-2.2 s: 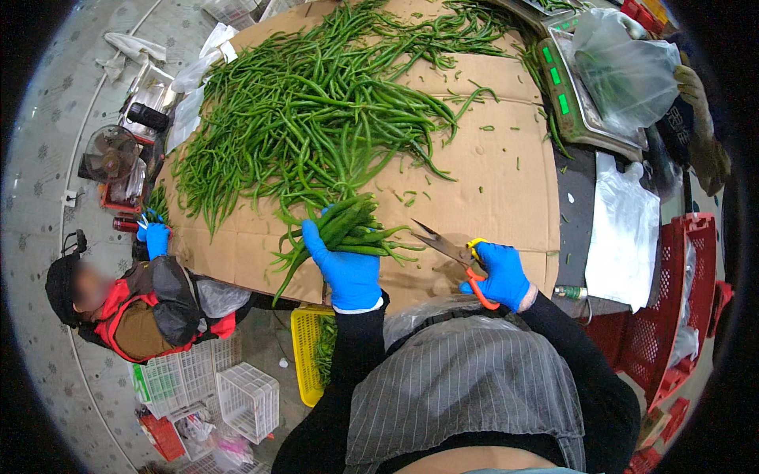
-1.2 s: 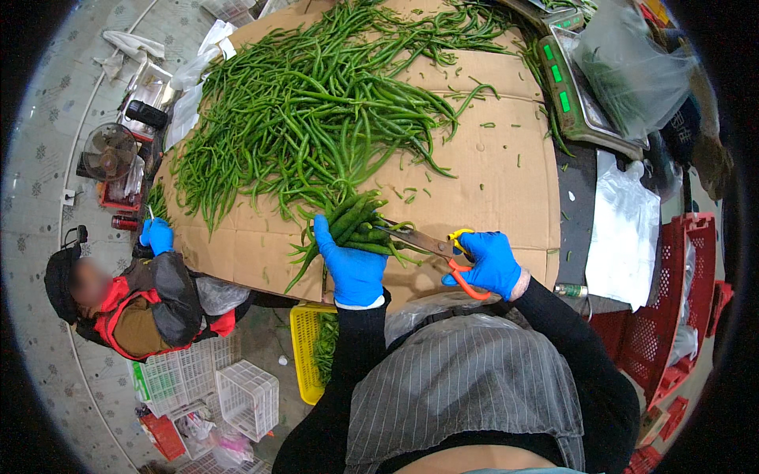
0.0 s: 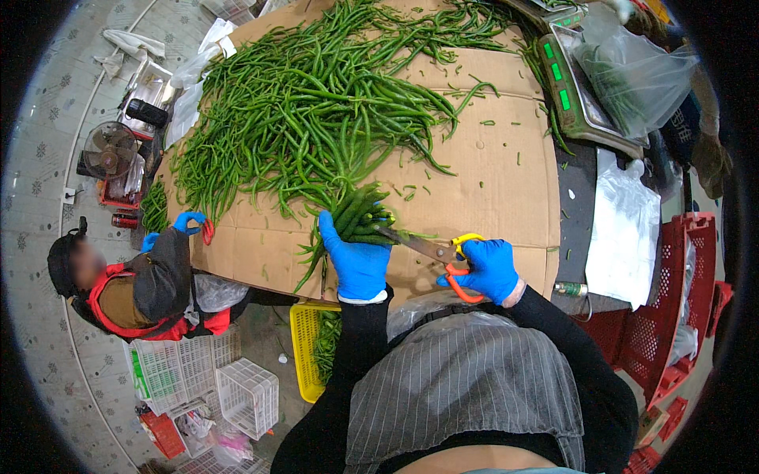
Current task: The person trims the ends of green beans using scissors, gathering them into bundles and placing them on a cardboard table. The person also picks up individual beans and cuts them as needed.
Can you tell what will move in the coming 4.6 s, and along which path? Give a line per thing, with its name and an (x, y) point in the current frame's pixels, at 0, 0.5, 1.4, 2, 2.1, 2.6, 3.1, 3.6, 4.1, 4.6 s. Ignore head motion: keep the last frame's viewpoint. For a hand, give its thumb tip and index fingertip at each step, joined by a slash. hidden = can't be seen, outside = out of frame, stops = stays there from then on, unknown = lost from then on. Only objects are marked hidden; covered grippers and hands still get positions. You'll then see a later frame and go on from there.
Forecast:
scissors with orange and yellow handles: (441, 252) (463, 252) (445, 250) (433, 254) (434, 256) (450, 267) (438, 247) (438, 244) (485, 230) (467, 230)
thick bundle of green beans: (355, 220) (351, 220) (341, 217) (350, 213) (351, 213) (347, 212) (359, 214) (364, 215) (375, 215) (397, 215)
left hand: (321, 214)/(352, 195) (313, 213)/(341, 194) (301, 211)/(329, 189) (313, 210)/(339, 189) (315, 210)/(340, 188) (311, 212)/(335, 189) (327, 207)/(348, 189) (331, 207)/(352, 189) (339, 196)/(358, 181) (358, 201)/(388, 180)
right hand: (443, 286)/(464, 256) (457, 284)/(473, 250) (440, 281)/(457, 248) (432, 285)/(453, 256) (432, 287)/(453, 260) (448, 295)/(462, 268) (436, 280)/(453, 240) (433, 272)/(455, 242) (472, 260)/(490, 236) (456, 266)/(484, 229)

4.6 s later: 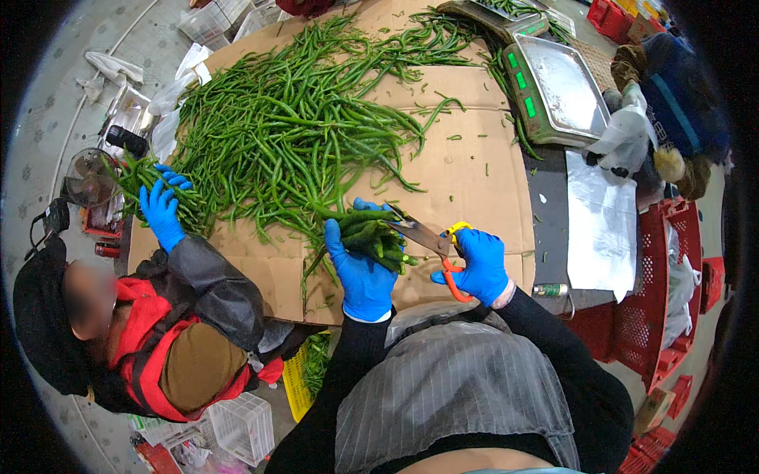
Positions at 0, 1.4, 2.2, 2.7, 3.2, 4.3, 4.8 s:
scissors with orange and yellow handles: (439, 244) (506, 286) (526, 299) (554, 284) (490, 234) stops
thick bundle of green beans: (368, 235) (451, 243) (475, 262) (482, 266) (502, 254) (521, 251) (514, 254)
left hand: (329, 223)/(357, 201) (414, 225)/(440, 215) (455, 240)/(480, 247) (466, 241)/(490, 242) (509, 262)/(514, 243) (533, 285)/(505, 224) (506, 240)/(503, 207)
right hand: (431, 279)/(455, 241) (484, 314)/(504, 285) (499, 322)/(522, 303) (530, 296)/(545, 296) (541, 262)/(545, 231) (492, 281)/(497, 252) (502, 296)/(484, 261)

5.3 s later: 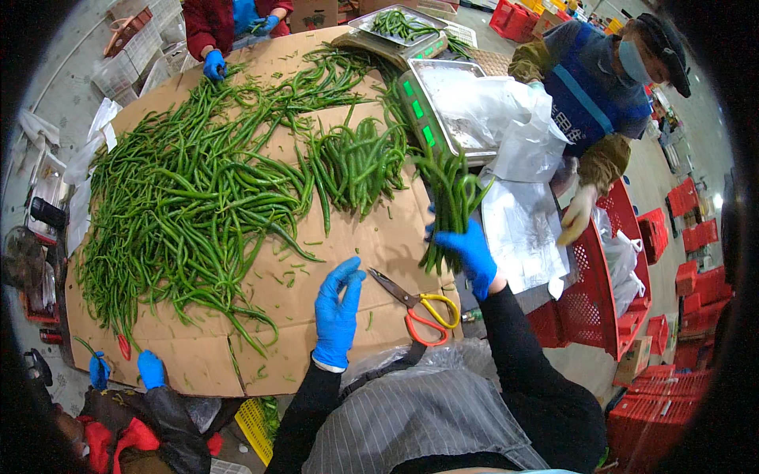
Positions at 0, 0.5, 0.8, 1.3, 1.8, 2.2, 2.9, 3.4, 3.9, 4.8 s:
thick bundle of green beans: (449, 201) (380, 136) (363, 138) (356, 153) stops
long curved green bean: hidden hidden hidden hidden hidden hidden (337, 308) (336, 303) (315, 326) (327, 276)
left hand: (360, 280)/(357, 262) (375, 287)/(377, 272) (371, 285)/(375, 271) (351, 297)/(354, 284) (344, 309)/(344, 297) (324, 324)/(331, 319) (295, 308)/(291, 286) (293, 314)/(275, 290) (281, 329)/(276, 308) (299, 330)/(299, 316)
right hand: (436, 236)/(431, 212) (367, 156)/(401, 125) (353, 154)/(400, 110) (334, 148)/(353, 109) (275, 252)/(268, 234) (313, 270)/(290, 257) (366, 301)/(354, 291) (380, 304)/(372, 287) (360, 332)/(344, 320) (325, 268)/(318, 266)

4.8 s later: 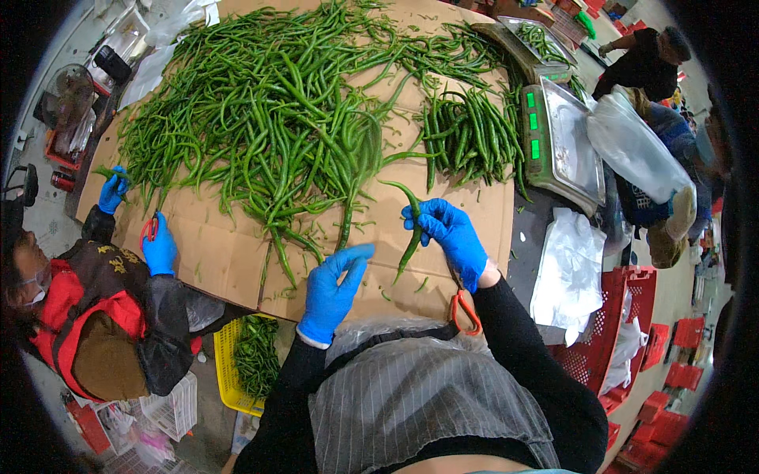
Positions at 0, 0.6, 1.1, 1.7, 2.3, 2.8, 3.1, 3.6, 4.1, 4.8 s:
small bundle of green beans: hidden hidden hidden (333, 278) (232, 370) (331, 248) (287, 241) (245, 328) (293, 264) (292, 250)
long curved green bean: (416, 225) (297, 269) (269, 264) hidden hidden hidden hidden hidden hidden hidden
long green bean: (349, 211) (349, 211) (323, 227) (322, 262) hidden hidden hidden hidden hidden hidden
long green bean: hidden hidden hidden hidden (311, 106) (364, 214) (351, 239) hidden hidden hidden
long green bean: hidden hidden hidden hidden hidden hidden hidden hidden (318, 131) (362, 179)
left hand: (361, 265)/(365, 252) (308, 279)/(303, 253) (282, 269)/(277, 247) (340, 264)/(346, 241) (246, 383)/(236, 368) (321, 217)/(328, 189) (315, 236)/(314, 206) (259, 345)/(261, 326) (321, 264)/(327, 241) (318, 240)/(324, 214)
right hand: (420, 217)/(410, 213) (376, 242)/(366, 230) (354, 253)/(340, 236) (347, 275)/(332, 250) (323, 146)/(323, 130) (407, 208)/(405, 194) (422, 212)/(417, 198) (328, 136)/(324, 132) (332, 150)/(329, 147) (361, 202)/(343, 198)

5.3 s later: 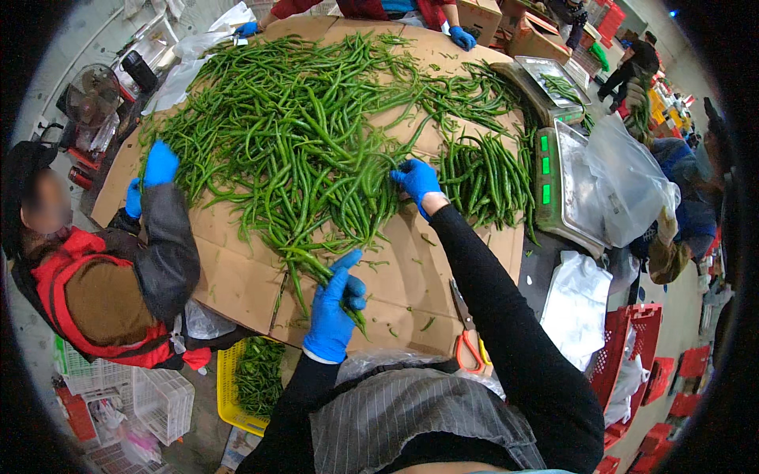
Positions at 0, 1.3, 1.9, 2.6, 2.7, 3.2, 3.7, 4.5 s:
small bundle of green beans: (326, 278) (349, 295) (337, 296) (359, 292) (355, 295) (368, 304) (378, 310) (221, 401)
long green bean: hidden (390, 207) (417, 236) (372, 264) (371, 270) hidden hidden hidden
left hand: (338, 270)/(351, 258) (345, 281)/(356, 265) (340, 283)/(353, 274) (377, 296)/(374, 267) (377, 299)/(374, 268) (387, 314)/(389, 285) (394, 327)/(398, 297) (230, 406)/(227, 398)
right hand: (393, 171)/(399, 168) (398, 213)/(394, 205) (454, 249)/(452, 235) (390, 279)/(378, 265) (392, 262)/(386, 240) (385, 263)/(376, 266) (408, 232)/(387, 269) (362, 170)/(357, 165)

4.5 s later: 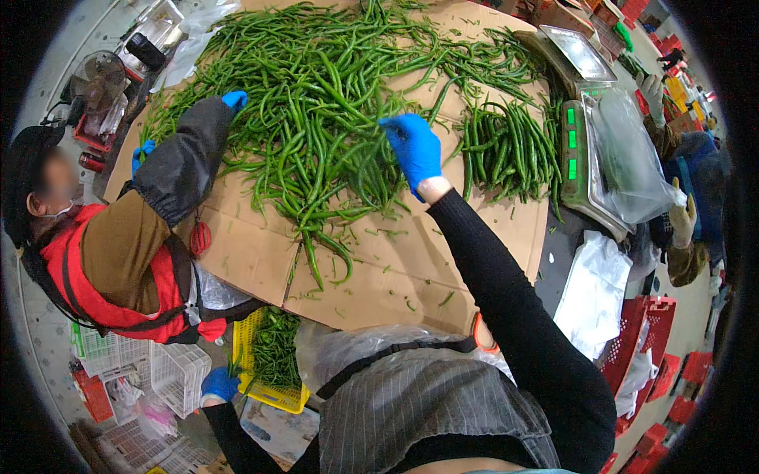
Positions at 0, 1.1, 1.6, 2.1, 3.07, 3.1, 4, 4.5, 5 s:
small bundle of green beans: (235, 370) (339, 249) (332, 250) (342, 259) (332, 254) (336, 254) (296, 270) (346, 254) (292, 274)
long curved green bean: hidden (347, 96) (370, 95) (391, 131) (328, 189) (323, 192) hidden hidden hidden
long green bean: hidden hidden hidden hidden hidden hidden (348, 135) (368, 219) hidden
left hand: (243, 375)/(241, 366) (329, 232)/(336, 214) (324, 236)/(334, 214) (337, 251)/(358, 222) (317, 234)/(331, 213) (320, 233)/(335, 211) (284, 251)/(290, 233) (330, 236)/(340, 210) (282, 260)/(287, 240)
right hand: (388, 134)/(383, 128) (366, 116)/(368, 113) (378, 99)/(359, 94) (400, 124)/(382, 116) (371, 225)/(345, 210) (372, 233)/(346, 218) (374, 139)/(371, 132) (374, 228)/(363, 206) (325, 164)/(322, 157)

